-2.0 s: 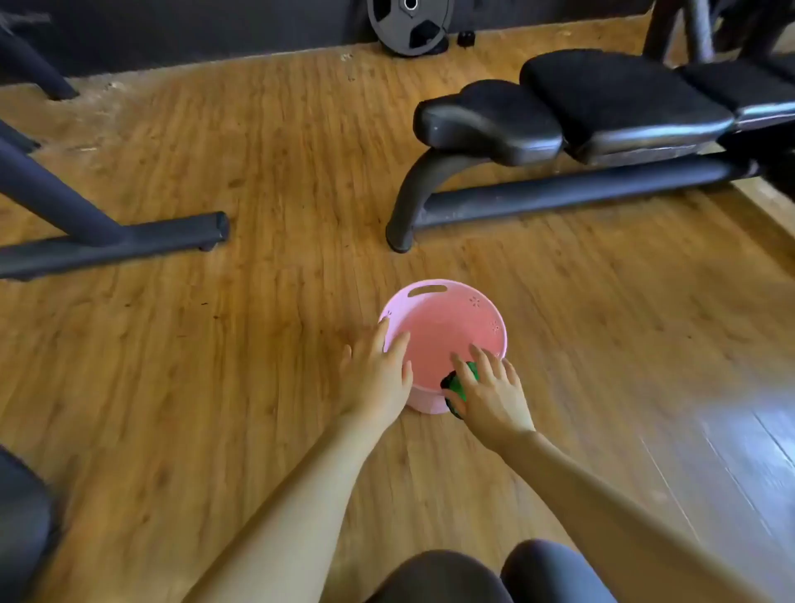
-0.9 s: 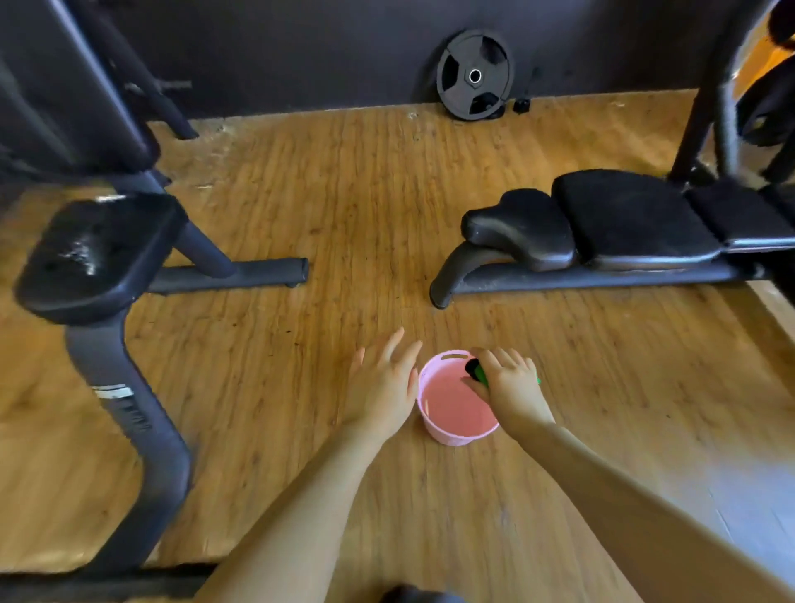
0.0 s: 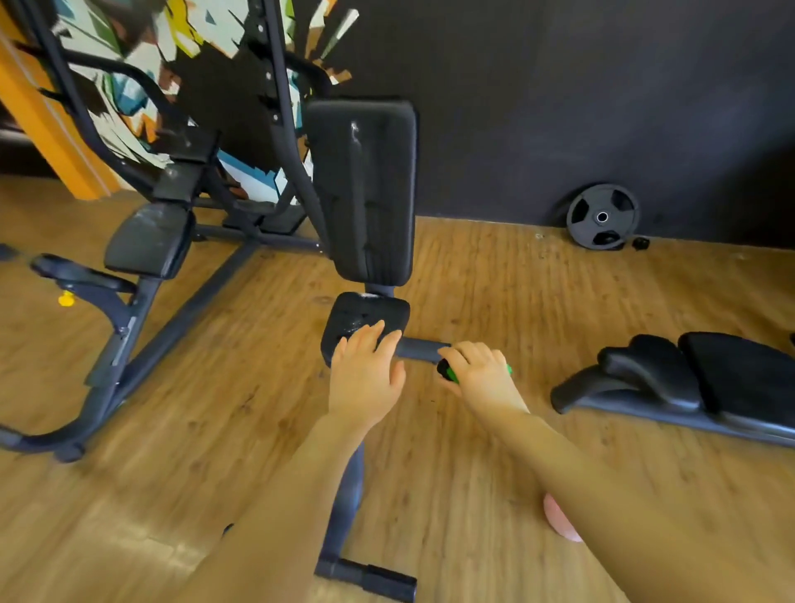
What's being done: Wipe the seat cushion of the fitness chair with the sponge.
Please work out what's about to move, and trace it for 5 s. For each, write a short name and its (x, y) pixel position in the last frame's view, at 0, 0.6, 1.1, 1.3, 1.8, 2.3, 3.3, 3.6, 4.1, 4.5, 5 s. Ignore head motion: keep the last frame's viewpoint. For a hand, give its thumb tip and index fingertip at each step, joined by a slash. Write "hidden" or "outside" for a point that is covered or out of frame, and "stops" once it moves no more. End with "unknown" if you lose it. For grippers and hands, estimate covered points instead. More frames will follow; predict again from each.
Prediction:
green and black sponge: (470, 370) (397, 289) (385, 268) (379, 285) (373, 300) (371, 304) (366, 300) (371, 311) (366, 303) (389, 307) (372, 301)
left hand: (393, 366)/(391, 336) (341, 289)/(339, 273) (340, 260)/(339, 250) (338, 272)/(339, 263) (343, 311)/(342, 302) (351, 315)/(348, 310) stops
right hand: (443, 387)/(449, 357) (377, 301)/(382, 278) (369, 276)/(374, 260) (365, 292)/(370, 277) (359, 301)/(367, 293) (356, 302)/(367, 294) (359, 300)/(362, 294) (364, 314)/(367, 307) (358, 305)/(362, 297) (385, 311)/(386, 303) (364, 303)/(369, 295)

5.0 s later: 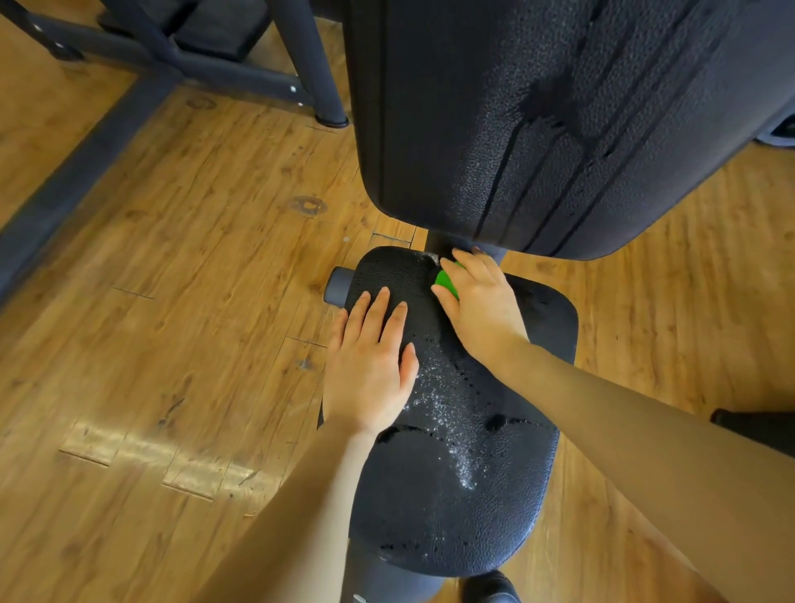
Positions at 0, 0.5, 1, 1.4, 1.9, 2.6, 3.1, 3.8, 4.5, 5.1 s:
green and black sponge: (461, 282) (520, 316) (499, 311) (549, 316) (471, 308) (461, 325) (528, 341) (493, 340) (452, 352) (512, 368)
right hand: (439, 287)/(450, 262) (507, 327)/(508, 298) (485, 323)/(486, 290) (530, 325)/(535, 294) (456, 320)/(459, 293) (442, 331)/(443, 305) (520, 350)/(519, 319) (477, 355)/(474, 326) (433, 360)/(437, 325) (486, 373)/(491, 342)

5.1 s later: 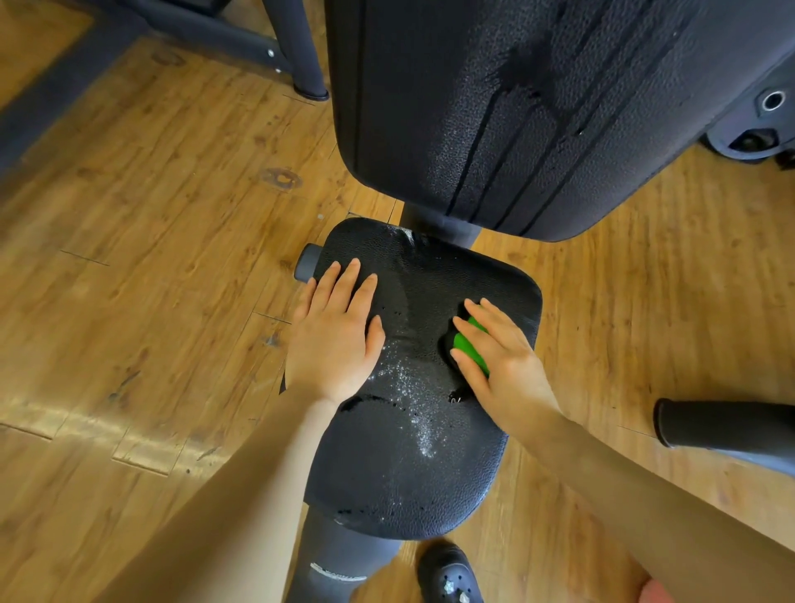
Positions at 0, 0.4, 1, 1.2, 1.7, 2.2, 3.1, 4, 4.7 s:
green and black sponge: (477, 343) (454, 334) (455, 342) (431, 340) (517, 345) (518, 309) (432, 293) (414, 263) (394, 248)
left hand: (371, 313)/(364, 277) (373, 313)/(365, 277) (372, 313)/(364, 277) (372, 312)/(364, 277) (372, 313)/(365, 280) (373, 312)/(366, 281) (445, 319)/(438, 280) (421, 276)/(420, 257) (381, 254)/(392, 234)
right hand: (452, 347)/(459, 318) (431, 333)/(439, 313) (436, 340)/(441, 313) (407, 336)/(417, 307) (496, 347)/(505, 318) (494, 304)/(498, 282) (477, 292)/(484, 266) (450, 301)/(463, 276) (448, 301)/(464, 274)

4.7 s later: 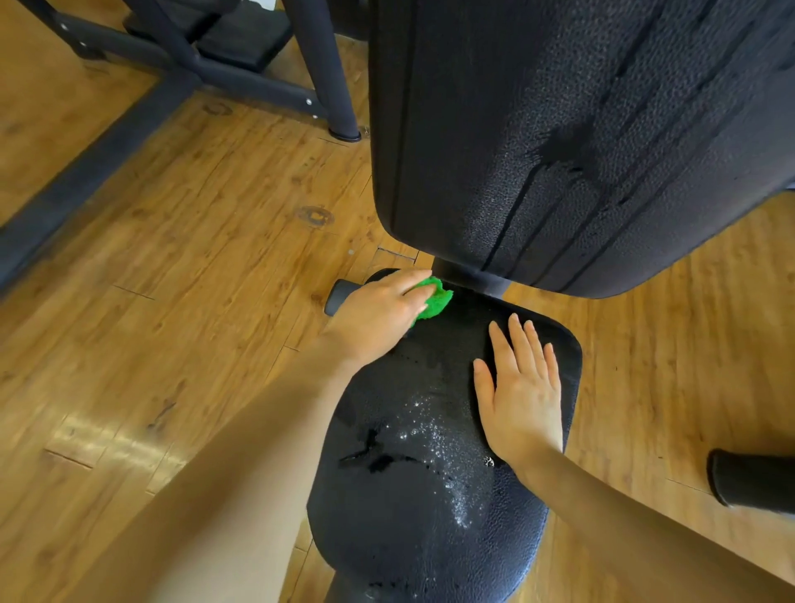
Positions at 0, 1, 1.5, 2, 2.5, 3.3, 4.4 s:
green and black sponge: (426, 298) (408, 295) (409, 296) (401, 297) (386, 345) (366, 371) (402, 364)
left hand: (414, 305)/(425, 285) (390, 318)/(405, 294) (385, 319)/(405, 292) (403, 304)/(412, 279) (378, 381)/(389, 342) (367, 401)/(370, 368) (410, 382)/(411, 352)

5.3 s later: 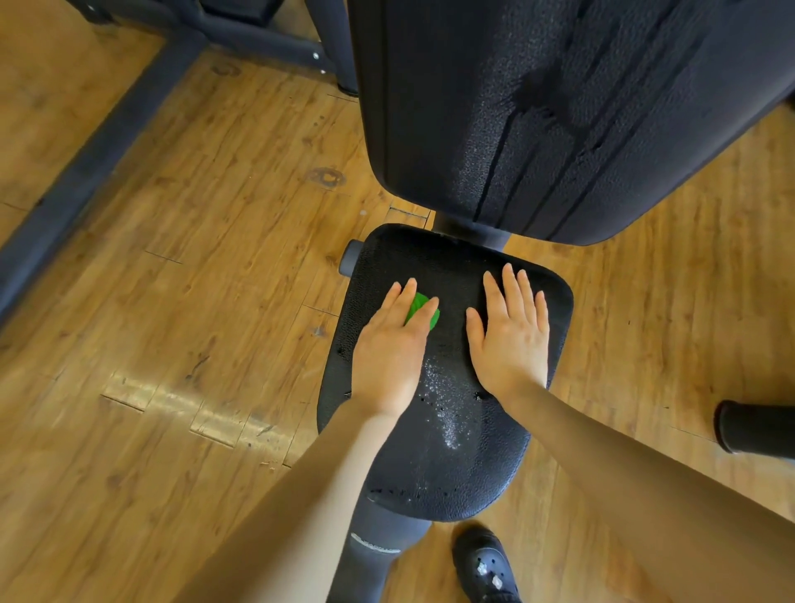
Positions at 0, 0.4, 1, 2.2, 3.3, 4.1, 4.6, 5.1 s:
green and black sponge: (417, 312) (428, 296) (406, 336) (412, 345) (422, 363) (419, 365) (397, 374) (473, 383)
left hand: (414, 338)/(428, 302) (424, 323)/(437, 295) (412, 353)/(415, 325) (403, 371)/(416, 341) (413, 390)/(431, 356) (426, 380)/(426, 349) (325, 385)/(324, 347) (380, 362)/(384, 325)
right hand: (476, 307)/(494, 274) (477, 306)/(494, 275) (482, 304)/(495, 272) (475, 356)/(482, 320) (474, 356)/(481, 319) (488, 357)/(488, 321) (364, 381)/(394, 339) (453, 391)/(466, 347)

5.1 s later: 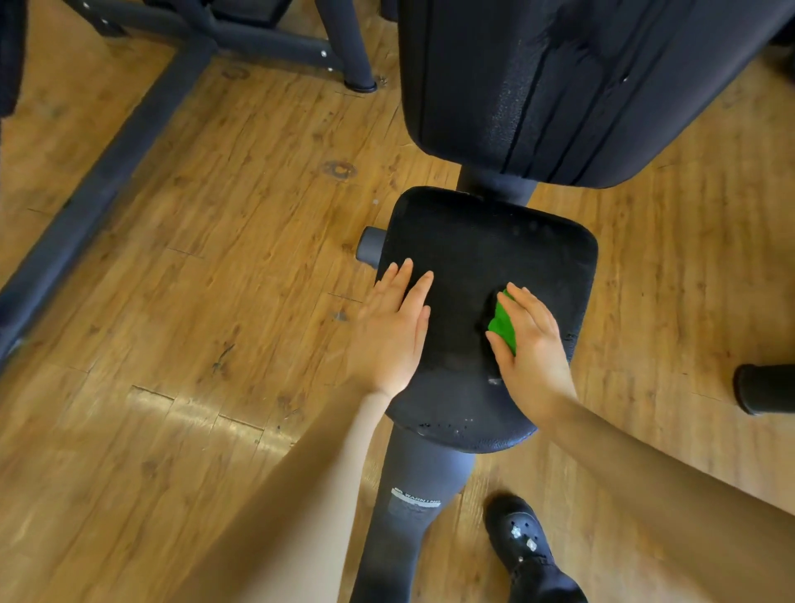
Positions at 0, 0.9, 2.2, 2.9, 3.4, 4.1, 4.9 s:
green and black sponge: (509, 323) (480, 343) (528, 331) (547, 298) (547, 363) (619, 241) (590, 307)
left hand: (422, 304)/(421, 274) (418, 314)/(435, 278) (421, 311)/(436, 279) (418, 311)/(436, 278) (419, 311)/(434, 282) (514, 264)/(505, 234) (506, 272)/(504, 240)
right hand: (491, 331)/(500, 291) (463, 352)/(470, 327) (513, 336)/(520, 313) (530, 297)/(541, 275) (537, 359)/(546, 328) (621, 227)/(627, 219) (580, 289)/(592, 275)

